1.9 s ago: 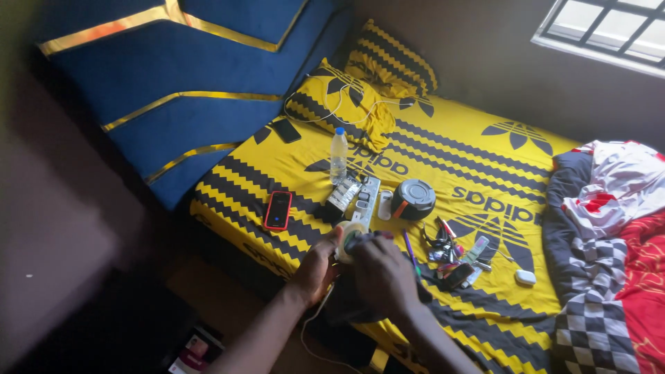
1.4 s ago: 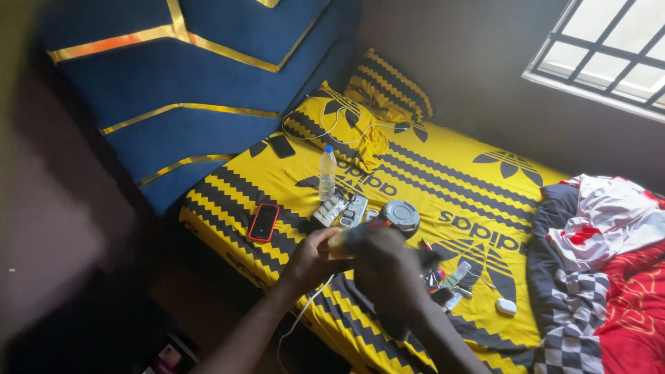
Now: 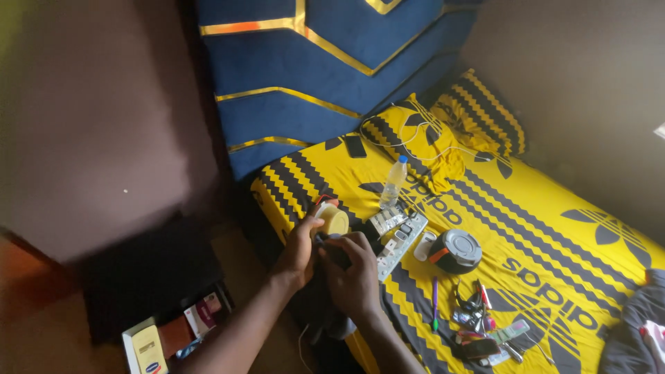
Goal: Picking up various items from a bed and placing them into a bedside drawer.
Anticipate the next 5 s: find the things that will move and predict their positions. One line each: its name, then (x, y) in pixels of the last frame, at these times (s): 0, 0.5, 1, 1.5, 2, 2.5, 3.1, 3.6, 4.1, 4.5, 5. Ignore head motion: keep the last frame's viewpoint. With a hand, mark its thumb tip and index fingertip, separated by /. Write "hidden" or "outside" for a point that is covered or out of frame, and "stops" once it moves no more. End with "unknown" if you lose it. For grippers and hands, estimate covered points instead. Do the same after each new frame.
dark cloth: (327, 306) (292, 350) (247, 363) (257, 360) (339, 359) (508, 366) outside (561, 365) outside outside (505, 353)
small round yellow jar: (332, 221) (276, 320) (197, 364) (227, 345) stops
green packaged toothbrush: (509, 332) (509, 332) (509, 332) (509, 332) (509, 332) (509, 332) (509, 332) (497, 329) (531, 337) (551, 294) (452, 282)
left hand: (321, 220)/(339, 201) (273, 310)/(280, 297) (203, 359)/(198, 357) (231, 353)/(220, 338) (199, 318)/(196, 313) (330, 228)/(328, 218) (417, 246)/(415, 234) (382, 282)/(376, 277) (397, 290)/(391, 285) (509, 322)/(495, 317) (442, 270)/(437, 282)
right hand: (323, 253)/(329, 243) (291, 298)/(295, 296) (246, 335)/(250, 335) (261, 338)/(264, 342) (345, 323)/(350, 327) (524, 334)/(529, 335) outside (518, 328)/(514, 310) (570, 362)/(568, 351) (592, 336)/(588, 320) (484, 316)/(483, 303)

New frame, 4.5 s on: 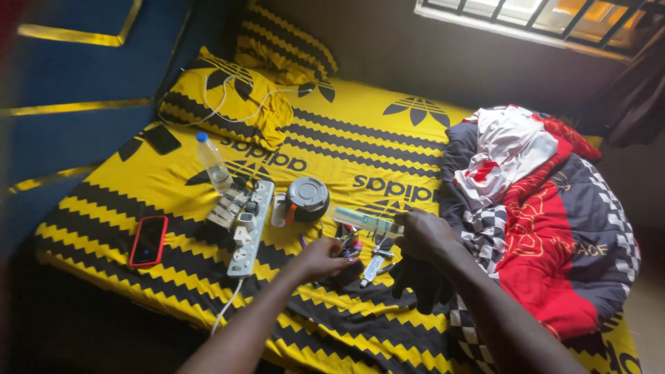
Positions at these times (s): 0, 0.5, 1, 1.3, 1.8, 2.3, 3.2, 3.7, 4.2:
dark cloth: (421, 275) (350, 299) (276, 339) (219, 357) outside outside outside outside (287, 288)
green packaged toothbrush: (366, 220) (288, 257) (206, 309) (156, 337) outside outside outside stops
silver chain bracelet: hidden (243, 264) outside outside hidden hidden hidden hidden hidden
left hand: (348, 263)/(339, 263) (251, 269)/(255, 282) outside unknown
right hand: (398, 244)/(394, 230) (322, 277)/(317, 263) (244, 330)/(246, 312) (187, 355)/(186, 336) outside outside outside outside (278, 262)/(290, 261)

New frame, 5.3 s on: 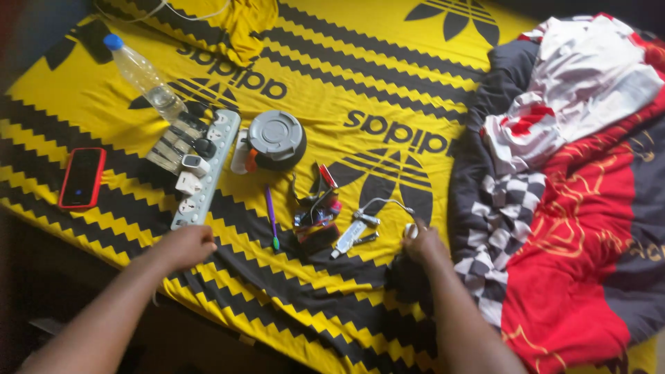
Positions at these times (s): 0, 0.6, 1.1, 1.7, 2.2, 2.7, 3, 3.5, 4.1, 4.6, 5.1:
dark cloth: (410, 286) (307, 309) (171, 327) (99, 364) (143, 367) outside outside outside outside (139, 328) (338, 275)
white earbud case: (412, 232) (300, 262) (221, 295) outside outside (70, 351) outside outside outside hidden hidden
left hand: (214, 248)/(209, 244) (305, 244)/(315, 242) (181, 268)/(202, 251) outside/(63, 333) outside/(99, 365) (72, 358)/(76, 356) outside outside outside outside (100, 213)/(92, 210)
right hand: (402, 240)/(417, 218) (295, 276)/(303, 243) (165, 287)/(186, 252) (80, 308)/(110, 279) (108, 312)/(132, 286) (4, 360)/(35, 328) outside outside outside (118, 302)/(140, 290) (328, 246)/(340, 238)

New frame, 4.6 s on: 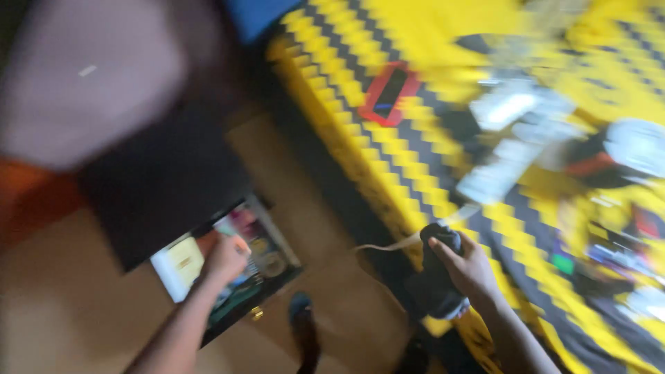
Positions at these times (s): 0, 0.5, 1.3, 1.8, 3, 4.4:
dark cloth: (436, 278) outside outside outside outside outside
black wristwatch: (612, 228) (612, 228) (612, 228) (646, 237) outside outside
left hand: (249, 252)/(244, 250) (458, 147)/(448, 139) (521, 255)/(508, 249) (532, 267)/(521, 262) outside outside
right hand: (433, 243)/(437, 239) outside outside/(649, 215) outside outside outside

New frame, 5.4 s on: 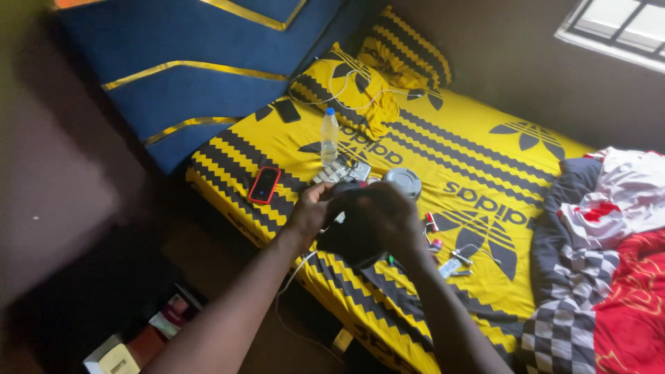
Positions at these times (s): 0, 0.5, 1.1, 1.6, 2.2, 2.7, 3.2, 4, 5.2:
dark cloth: (359, 226) (350, 238) (280, 291) (197, 318) (209, 334) (278, 309) (414, 270) (489, 290) (461, 258)
black wristwatch: (343, 190) (330, 171) (218, 239) (140, 358) hidden hidden hidden hidden hidden
short white cable: (476, 246) (476, 246) (476, 246) (476, 246) (476, 246) (476, 246) (476, 246) (476, 246) (436, 216)
left hand: (345, 193)/(347, 191) (318, 161)/(332, 157) (205, 234)/(206, 235) (139, 365)/(140, 361) outside (166, 353)/(161, 354) (258, 212)/(253, 202) (352, 228)/(346, 225) (407, 239)/(404, 228)
right hand: (364, 202)/(367, 191) (344, 215)/(347, 202) (274, 257)/(278, 244) (190, 305)/(192, 297) (205, 323)/(208, 314) (275, 294)/(281, 286) (414, 248)/(423, 242) (475, 254)/(479, 261) (454, 236)/(449, 239)

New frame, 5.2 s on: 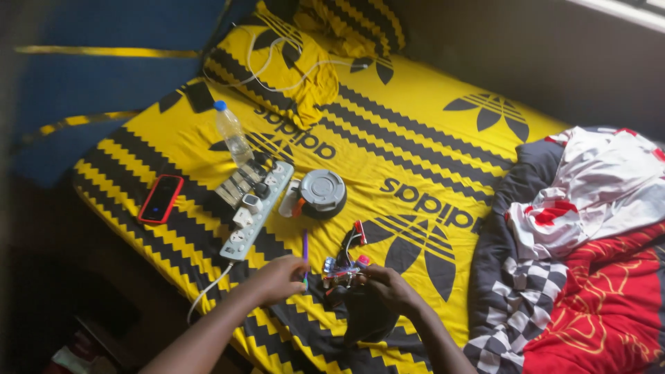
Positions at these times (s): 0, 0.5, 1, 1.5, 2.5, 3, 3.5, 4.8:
dark cloth: (369, 310) (329, 326) outside outside outside outside outside (86, 362)
short white cable: (350, 247) (318, 268) (235, 298) (169, 326) (186, 296) (172, 315) hidden outside
left hand: (303, 289)/(304, 270) (304, 283)/(313, 274) (210, 310)/(217, 308) (121, 319)/(139, 318) (145, 305)/(160, 288) (143, 322)/(148, 314) (153, 316)/(170, 296) outside
right hand: (363, 281)/(358, 282) (328, 289)/(325, 288) (223, 327)/(238, 332) (149, 347)/(171, 364) (176, 325)/(199, 327) (152, 351)/(170, 346) outside/(102, 311) (64, 343)/(77, 319)

